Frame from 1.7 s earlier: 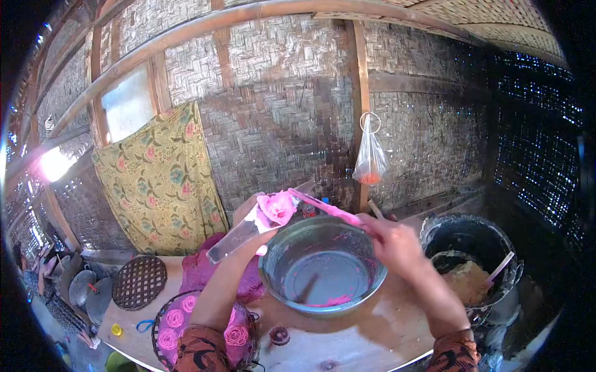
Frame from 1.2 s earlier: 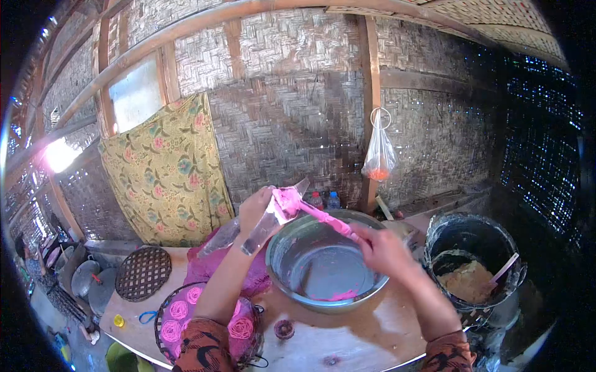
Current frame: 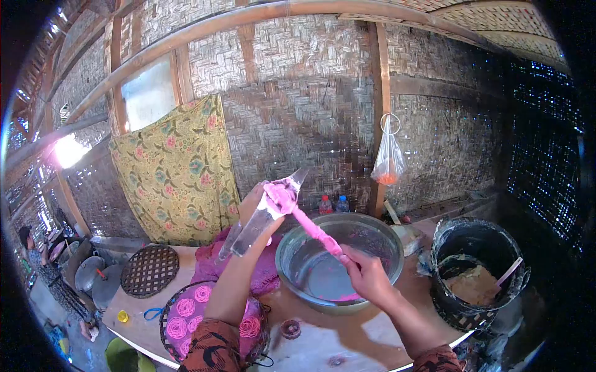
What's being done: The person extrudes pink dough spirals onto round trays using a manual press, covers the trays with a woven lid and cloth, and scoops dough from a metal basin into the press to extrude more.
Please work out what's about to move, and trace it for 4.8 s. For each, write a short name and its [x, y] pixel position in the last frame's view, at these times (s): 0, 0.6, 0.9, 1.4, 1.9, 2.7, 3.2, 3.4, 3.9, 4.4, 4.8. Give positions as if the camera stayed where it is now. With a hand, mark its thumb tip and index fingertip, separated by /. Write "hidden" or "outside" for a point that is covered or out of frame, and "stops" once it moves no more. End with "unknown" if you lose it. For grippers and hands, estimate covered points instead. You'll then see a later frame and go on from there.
dough press barrel with brass nozzle and two handles: [276, 201] [250, 203] [172, 191] [240, 294] [241, 319] [197, 313] [198, 313] [190, 318] [194, 321] [182, 321] [183, 340]
dough press plunger with two handles: [229, 243] [233, 250] [235, 255] [317, 265] [253, 295] [205, 290] [198, 291] [192, 296] [196, 302] [186, 299] [185, 322]
dough-coated spatula: [317, 232] [347, 278] [324, 300] [324, 300] hidden hidden hidden hidden hidden hidden hidden
left hand: [285, 201]/[277, 190] [262, 204]/[246, 192] [180, 205]/[184, 202] [256, 295]/[254, 289] [264, 333]/[265, 329] [152, 249]/[170, 243] [163, 272]/[169, 266] [155, 272]/[159, 267] [157, 277]/[164, 274] [143, 267]/[153, 265] [143, 295]/[149, 295]
right hand: [347, 259]/[342, 246] [371, 273]/[370, 270] [308, 285]/[304, 276] [332, 284]/[305, 300] [269, 320]/[272, 288] [237, 294]/[232, 331] [200, 298]/[217, 323] [197, 303]/[213, 326] [209, 312]/[218, 333] [208, 308]/[213, 334] [199, 328]/[214, 349]

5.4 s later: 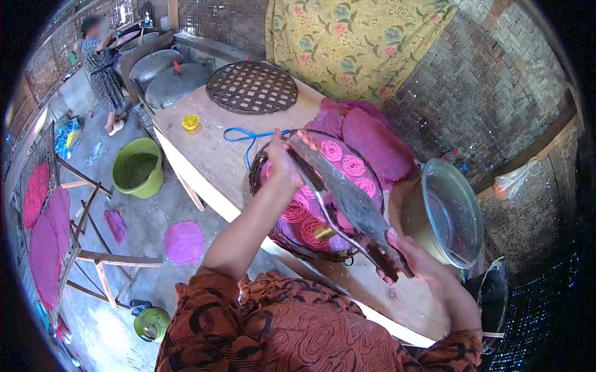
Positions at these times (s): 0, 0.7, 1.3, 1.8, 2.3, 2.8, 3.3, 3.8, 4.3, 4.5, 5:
dough press barrel with brass nozzle and two handles: [332, 223] [367, 221] [364, 215] [353, 217] [420, 245] [410, 279] [413, 284] stops
dough press plunger with two handles: [354, 204] [384, 206] [381, 202] [368, 209] [439, 240] [405, 277] [408, 282] [408, 287] stops
small translucent red cup: [382, 241] [382, 241] [382, 241] [382, 241] [382, 241] [382, 241] [382, 241] [379, 242] [281, 196] [264, 194] [304, 129]
small blue cup: hidden hidden hidden hidden hidden hidden hidden hidden [277, 201] [259, 202] [263, 198]
left hand: [278, 128]/[300, 135] [327, 135]/[342, 147] [323, 121]/[336, 134] [318, 132]/[329, 143] [240, 122]/[252, 111] [222, 316]/[217, 317] [194, 344]/[191, 346] [205, 350]/[203, 353] [157, 293]/[157, 297] [161, 263]/[161, 265] [164, 278]/[164, 285]
right hand: [391, 231]/[374, 255] [416, 225]/[401, 252] [415, 229]/[401, 253] [397, 231]/[391, 256] [423, 308]/[422, 292] [406, 317]/[420, 307] [411, 307]/[423, 298] [384, 240]/[382, 245] [290, 190]/[291, 188] [275, 188]/[279, 184] [311, 126]/[313, 128]

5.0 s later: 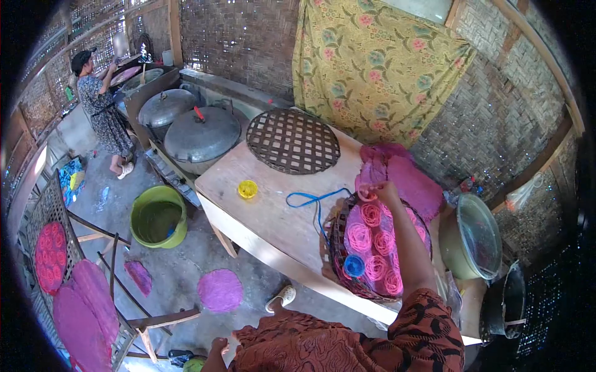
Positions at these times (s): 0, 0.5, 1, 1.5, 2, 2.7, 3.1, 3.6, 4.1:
small yellow cup: [248, 190] [248, 190] [391, 190] [433, 241] stops
round woven bamboo lattice tray: [292, 141] [292, 141] [292, 141] [292, 141] [292, 141] [298, 133] [325, 133] [386, 242] [386, 243]
left hand: [226, 338]/[227, 344] [216, 322]/[218, 324] [227, 331]/[228, 333] [221, 311]/[222, 313] [208, 249]/[205, 244] [284, 144]/[286, 146] [293, 176]/[291, 170] [358, 281]/[355, 270] [373, 284]/[369, 278]
right hand: [372, 188]/[373, 188] [258, 182]/[260, 180] [396, 195]/[394, 192] [437, 245]/[438, 246] [445, 252]/[444, 256] [447, 288]/[445, 288] [432, 294]/[430, 293] stops

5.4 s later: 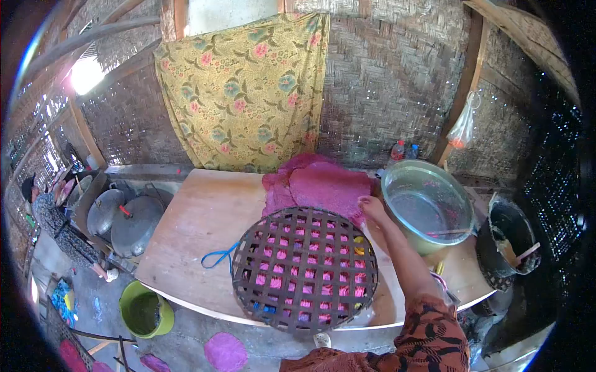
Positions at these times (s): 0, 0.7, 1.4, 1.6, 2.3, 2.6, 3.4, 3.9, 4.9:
dough press barrel with brass nozzle and two handles: [441, 279] [441, 279] [441, 279] [441, 279] [441, 279] [440, 277] [437, 271] [435, 261] [344, 287]
dough press plunger with two handles: [442, 287] hidden hidden hidden hidden hidden [427, 279] [428, 268] [360, 284]
round purple mesh cloth: hidden hidden hidden [312, 197] [311, 186] [284, 187] [304, 269] stops
pink mesh cloths: [326, 189] [330, 148] [343, 143] [327, 214] stops
left hand: [243, 369]/[242, 371] [262, 365]/[259, 365] outside outside outside outside outside outside [264, 241]/[290, 258]
right hand: [360, 202]/[360, 201] [348, 126]/[348, 125] [316, 140]/[326, 132] [310, 200]/[310, 185] [325, 185]/[324, 184] [316, 211]/[313, 208] [423, 291]/[438, 269] [438, 295]/[445, 284] [392, 291]/[379, 322]

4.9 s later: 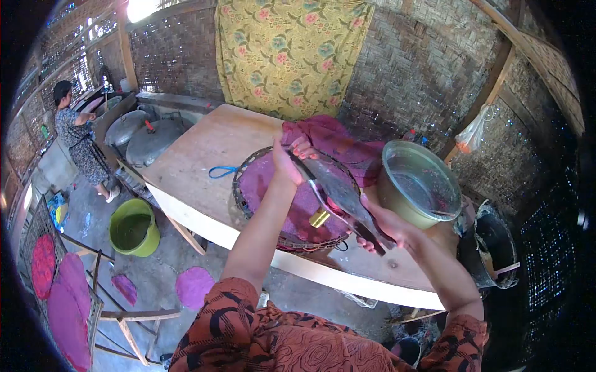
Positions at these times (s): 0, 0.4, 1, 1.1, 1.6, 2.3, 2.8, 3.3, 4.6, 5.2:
dough press barrel with brass nozzle and two handles: [328, 209] [315, 199] [326, 209] [332, 206] [345, 191] [355, 186] [290, 192] [161, 210] [170, 179] [170, 174]
dough press plunger with two handles: [342, 194] [326, 182] [334, 193] [340, 191] [354, 174] [366, 173] [305, 176] [159, 198] [170, 170] [171, 165]
left hand: [276, 134]/[292, 149] [261, 134]/[275, 143] [265, 143]/[280, 153] [270, 141]/[286, 151] [320, 167]/[327, 177] [318, 207]/[316, 205] [297, 205]/[297, 185] [174, 204]/[175, 204] [181, 177]/[183, 176] [180, 172]/[181, 169]
right hand: [367, 198]/[350, 233] [350, 183]/[348, 220] [357, 189]/[359, 226] [360, 188]/[362, 223] [379, 178]/[374, 212] [386, 179]/[379, 209] [358, 177]/[343, 209] [324, 217]/[318, 207] [331, 223]/[331, 215] [338, 223]/[334, 214]

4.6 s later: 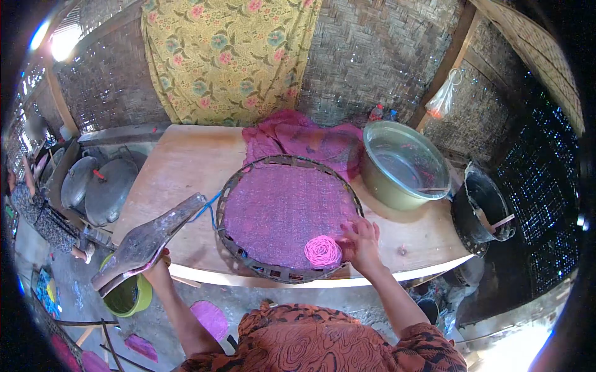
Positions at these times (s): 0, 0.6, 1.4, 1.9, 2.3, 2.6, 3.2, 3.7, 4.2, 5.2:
dough press barrel with brass nozzle and two handles: [147, 256] [143, 246] [160, 248] [291, 229] [404, 156] [415, 172] [430, 99] [420, 122] [416, 125] [412, 122]
dough press plunger with two handles: [143, 245] [141, 236] [159, 233] [293, 213] [434, 183] [489, 167] [444, 126] [421, 119] [404, 114] [417, 137]
dough-coated spatula: [431, 191] [431, 191] [431, 191] [431, 191] [431, 191] [431, 191] [431, 191] [433, 169] [414, 183] [430, 173]
lump of pink dough: hidden hidden hidden hidden hidden hidden [421, 187] [415, 175] [402, 183] [422, 176]
left hand: [158, 248]/[159, 246] [154, 241]/[153, 236] [172, 240]/[166, 232] [307, 243]/[314, 224] [405, 219]/[410, 217] [415, 182]/[412, 178] [439, 113]/[436, 104] [424, 126]/[420, 115] [420, 131]/[416, 116] [406, 116]/[409, 115]
right hand: [345, 245]/[342, 237] [351, 242]/[345, 234] [348, 242]/[339, 228] [344, 205]/[352, 210] [426, 203]/[415, 156] [490, 121]/[493, 113] [432, 170]/[428, 168] [446, 170]/[443, 172] [420, 187]/[416, 189] [440, 180]/[437, 178]

